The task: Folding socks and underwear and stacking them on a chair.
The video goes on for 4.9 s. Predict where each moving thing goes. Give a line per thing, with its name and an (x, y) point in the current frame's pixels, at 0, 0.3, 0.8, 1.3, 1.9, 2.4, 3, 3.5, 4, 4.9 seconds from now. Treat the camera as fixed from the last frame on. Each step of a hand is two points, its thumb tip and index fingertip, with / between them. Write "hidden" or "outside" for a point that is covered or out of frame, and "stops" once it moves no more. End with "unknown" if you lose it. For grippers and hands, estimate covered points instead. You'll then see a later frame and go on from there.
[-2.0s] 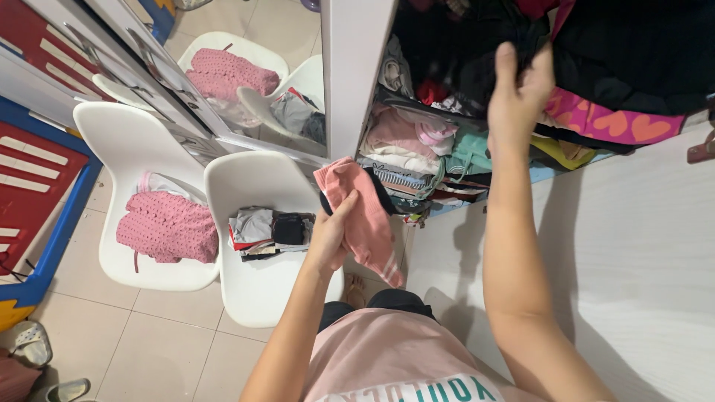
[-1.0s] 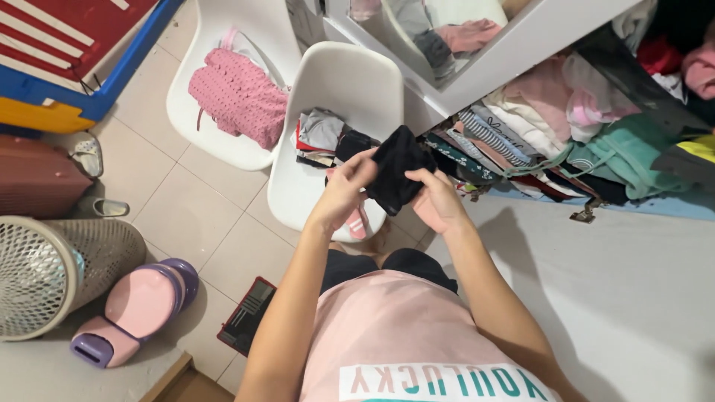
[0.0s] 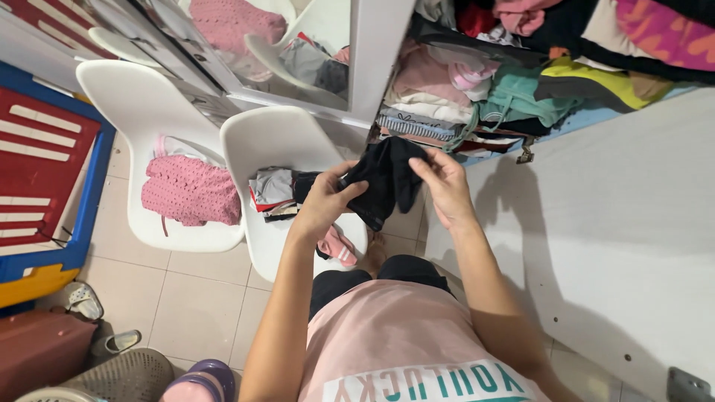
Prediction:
black underwear with white label print: (387, 179) (391, 175) (404, 164) (394, 168) (370, 178) (357, 176) (325, 219) (303, 179) stops
pink underwear: (523, 13) (523, 13) (523, 13) (523, 13) (460, 67) (467, 164) (387, 196) (363, 194) (355, 179) (383, 187)
left hand: (364, 185)/(369, 166) (373, 169)/(378, 159) (384, 181)/(368, 136) (393, 170)/(389, 158) (363, 178)/(342, 133) (350, 178)/(357, 155) (324, 222)/(304, 204) (326, 168)/(319, 151) (323, 182)/(329, 168) (372, 195)/(366, 178)
right hand: (415, 163)/(412, 151) (407, 164)/(405, 150) (419, 174)/(413, 148) outside (522, 48)/(538, 41) (489, 137)/(508, 136) (390, 187)/(389, 169) (364, 194)/(363, 183) (362, 182)/(356, 169) (399, 190)/(395, 171)

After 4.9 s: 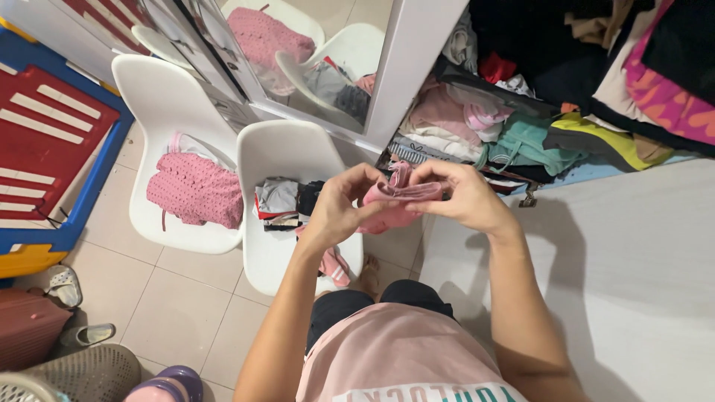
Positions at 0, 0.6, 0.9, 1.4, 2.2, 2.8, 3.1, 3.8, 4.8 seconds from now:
pink underwear: (399, 201) (383, 207) (386, 169) (367, 193) (328, 209) (315, 194) stops
beige underwear: hidden hidden hidden hidden hidden hidden hidden outside (547, 28)
left hand: (389, 205)/(385, 188) (386, 178)/(379, 161) (325, 169)/(368, 186) (329, 174)/(367, 180) (316, 204)/(311, 198) (304, 215)/(312, 182) (331, 202)/(330, 172) (434, 157)/(439, 136) (443, 142)/(450, 123)
right hand: (415, 205)/(414, 186) (404, 195)/(394, 174) (401, 210)/(382, 179) (379, 182)/(372, 177) (341, 204)/(342, 203) (334, 212)/(350, 199) (377, 189)/(377, 181) (583, 17)/outside outside

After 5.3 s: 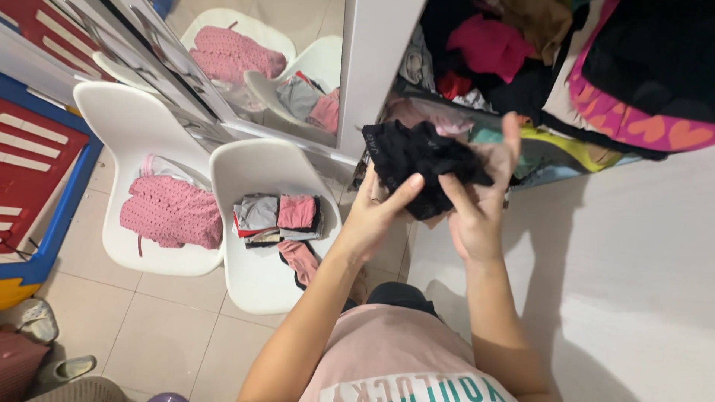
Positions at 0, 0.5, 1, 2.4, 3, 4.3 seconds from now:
black underwear with lettered waistband: (422, 165) (409, 203) (393, 216) (379, 221) (369, 216) (388, 227)
beige underwear: (487, 165) hidden hidden hidden hidden (364, 253)
left hand: (421, 185)/(398, 135) (372, 200)/(376, 173) (399, 246)/(373, 185) (364, 207)/(370, 187) (356, 221)/(354, 186) (363, 237)/(367, 221)
right hand: (451, 172)/(501, 121) (454, 199)/(454, 191) (461, 205)/(447, 216) (385, 241)/(395, 234) (389, 260)/(369, 226) (400, 244)/(411, 215)

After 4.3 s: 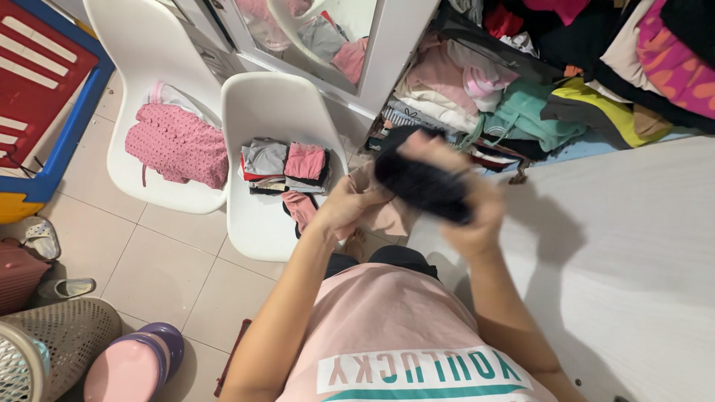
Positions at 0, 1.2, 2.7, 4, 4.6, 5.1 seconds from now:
black underwear with lettered waistband: (422, 179) (432, 143) (356, 157) (329, 187) (317, 182) (283, 166)
beige underwear: (382, 210) (380, 193) (357, 199) (360, 218) (312, 196) (271, 176)
left hand: (384, 193)/(389, 178) (380, 199)/(384, 165) (337, 203)/(350, 166) (350, 216)/(337, 211) (318, 201)/(316, 189) (282, 176)/(272, 177)
right hand: (433, 198)/(450, 167) (452, 150)/(455, 147) (394, 183)/(380, 174) (369, 199)/(357, 201) (345, 211)/(331, 183) (336, 209)/(327, 196)

